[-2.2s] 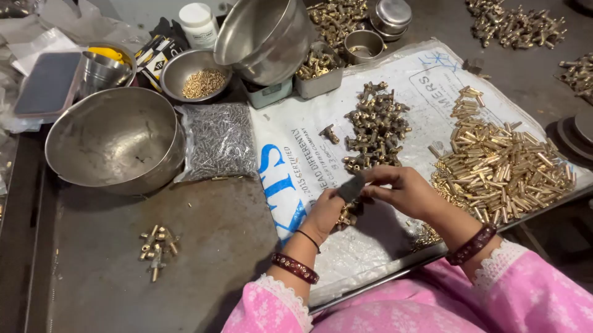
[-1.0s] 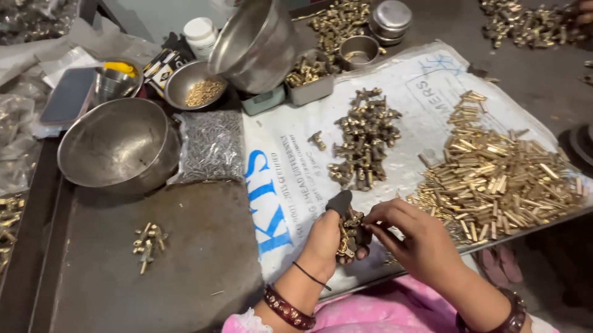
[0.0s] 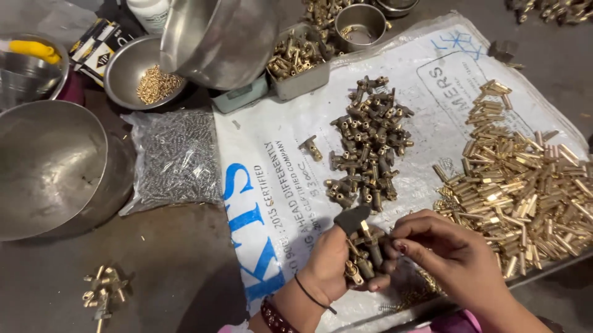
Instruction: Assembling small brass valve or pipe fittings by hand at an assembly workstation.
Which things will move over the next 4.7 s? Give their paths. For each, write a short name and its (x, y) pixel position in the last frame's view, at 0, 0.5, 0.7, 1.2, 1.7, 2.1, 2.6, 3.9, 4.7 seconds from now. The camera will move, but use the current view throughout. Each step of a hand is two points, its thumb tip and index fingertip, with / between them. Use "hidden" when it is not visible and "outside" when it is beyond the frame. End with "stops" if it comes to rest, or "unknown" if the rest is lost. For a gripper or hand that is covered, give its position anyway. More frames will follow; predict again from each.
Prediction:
bunch of brass valve fittings: (366, 254) (359, 305) (322, 294) hidden hidden hidden hidden (356, 248) (355, 263)
left hand: (357, 208)/(380, 235) (353, 244)/(375, 268) (326, 236)/(346, 263) (347, 283)/(345, 282) (348, 275)/(349, 294) (353, 290)/(347, 291) (353, 285)/(353, 298) (346, 200)/(364, 224) (355, 211)/(366, 228)
right hand: (405, 246)/(398, 240) (382, 272)/(382, 260) (388, 228)/(379, 227) (284, 203)/(277, 195) (328, 121)/(320, 109) (323, 156)/(310, 144) (281, 202)/(277, 194) (394, 239)/(386, 223) (379, 249)/(378, 238)

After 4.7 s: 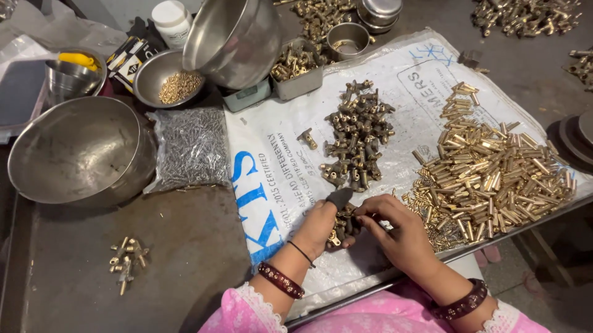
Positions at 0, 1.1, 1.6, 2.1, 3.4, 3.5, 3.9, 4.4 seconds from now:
bunch of brass valve fittings: (341, 227) (220, 253) (151, 288) stops
brass valve fitting: (307, 139) (307, 139) (307, 133) (313, 149) (365, 209) (364, 208) (367, 227) (358, 225)
left hand: (344, 192)/(354, 208) (223, 230)/(224, 239) (317, 134)/(301, 143) (320, 160)/(327, 147) (371, 217)/(382, 211) (371, 222)/(382, 214) (368, 245)/(377, 220) (364, 245)/(375, 223)
right hand: (364, 221)/(363, 211) (383, 229)/(380, 221) (412, 215)/(410, 205) (408, 226)/(405, 214) (400, 210)/(395, 200) (399, 214)/(396, 202) (396, 217)/(391, 208) (374, 222)/(374, 215)

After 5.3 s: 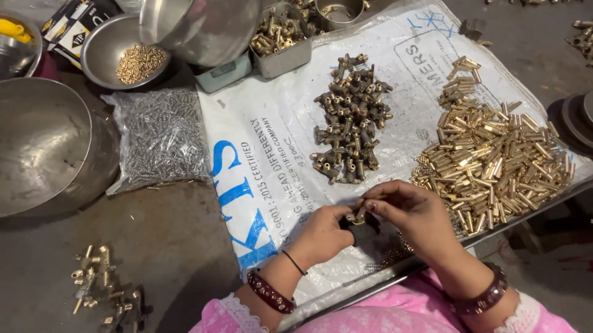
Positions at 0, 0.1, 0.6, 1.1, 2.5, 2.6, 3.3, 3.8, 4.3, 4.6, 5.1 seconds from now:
brass valve fitting: (356, 216) (356, 219) (355, 217) (357, 212) (353, 216) (353, 215) (350, 216) (338, 238) (334, 219) (335, 217) (334, 228)
left hand: (351, 235)/(362, 219) (360, 237)/(365, 227) (363, 234)/(372, 223) (350, 231)/(360, 217) (344, 234)/(370, 218) (346, 234)/(370, 220) (350, 232)/(361, 213) (351, 214)/(356, 233) (332, 186)/(342, 221) (331, 181)/(347, 221) (334, 200)/(342, 212)
right hand: (375, 203)/(370, 196) (371, 209)/(371, 196) (389, 191)/(390, 180) (268, 299)/(237, 278) (408, 188)/(406, 178) (402, 192)/(404, 179) (370, 207)/(364, 203) (363, 233)/(360, 218) (389, 186)/(390, 179) (388, 187)/(384, 179) (350, 224)/(357, 214)

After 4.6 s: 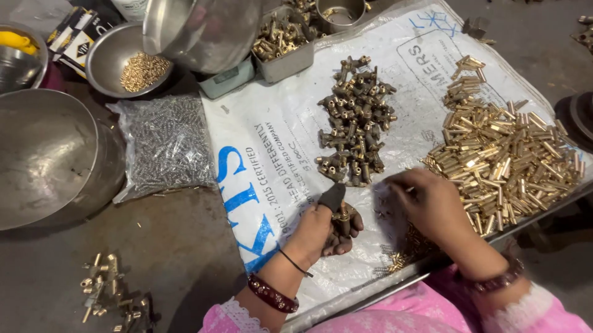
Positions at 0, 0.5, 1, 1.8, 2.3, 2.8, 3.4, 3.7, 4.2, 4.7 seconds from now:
brass valve fitting: (343, 220) (341, 231) (354, 235) hidden hidden hidden hidden hidden (344, 240) (342, 241)
brass valve fitting: hidden hidden (378, 160) (357, 213) (358, 229) (355, 215) (356, 218) (361, 224) (357, 229) (355, 227)
left hand: (338, 184)/(355, 224) (341, 203)/(349, 215) (349, 220)/(368, 220) (358, 232)/(369, 211) (360, 240)/(371, 216) (355, 232)/(373, 212) (356, 237)/(366, 215) (357, 242)/(365, 229) (359, 214)/(367, 234) (361, 216)/(367, 226)
right hand: (395, 189)/(391, 181) (358, 227)/(364, 217) (385, 166)/(387, 154) (380, 251)/(379, 232) (369, 227)/(371, 216) (427, 184)/(423, 170) (380, 212)/(371, 204) (374, 216)/(371, 215) (389, 170)/(385, 164) (383, 194)/(379, 187)

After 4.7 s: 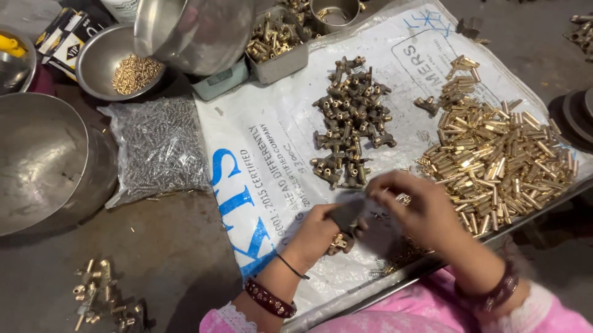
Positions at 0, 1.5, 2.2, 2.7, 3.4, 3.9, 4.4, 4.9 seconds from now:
brass valve fitting: (352, 228) (345, 215) (344, 221) (347, 229) (347, 220) (342, 217) (339, 223) (344, 231)
left hand: (357, 217)/(364, 227) (339, 199)/(353, 202) (338, 203)/(351, 207) (344, 209)/(356, 221) (349, 206)/(359, 227) (335, 189)/(353, 221) (334, 195)/(349, 216) (339, 210)/(349, 218)
right hand: (379, 195)/(376, 189) (356, 217)/(359, 211) (351, 223)/(358, 212) (356, 219)/(357, 216) (411, 168)/(410, 160) (397, 188)/(399, 176) (356, 227)/(354, 217) (356, 230)/(359, 221)

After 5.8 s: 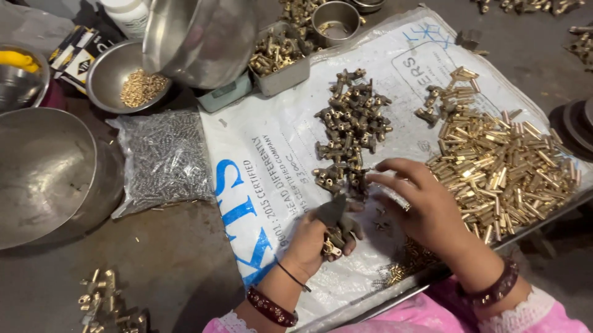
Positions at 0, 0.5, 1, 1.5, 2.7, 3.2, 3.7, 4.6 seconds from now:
brass valve fitting: (332, 248) (346, 266) hidden hidden (342, 270) (336, 260) (328, 258) (330, 254)
brass valve fitting: (359, 182) (355, 232) (361, 237) (352, 244) hidden (350, 244) (334, 238) (331, 225)
left hand: (334, 203)/(356, 210) (359, 247)/(371, 235) (363, 250)/(376, 236) (356, 260)/(367, 246) (368, 244)/(365, 260) (351, 222)/(359, 241) (329, 212)/(346, 212) (355, 224)/(356, 224)
right hand: (380, 198)/(370, 179) (422, 244)/(412, 229) (405, 255)/(397, 231) (375, 251)/(375, 242) (377, 244)/(372, 232) (374, 173)/(374, 166) (352, 234)/(350, 224) (396, 150)/(400, 137)

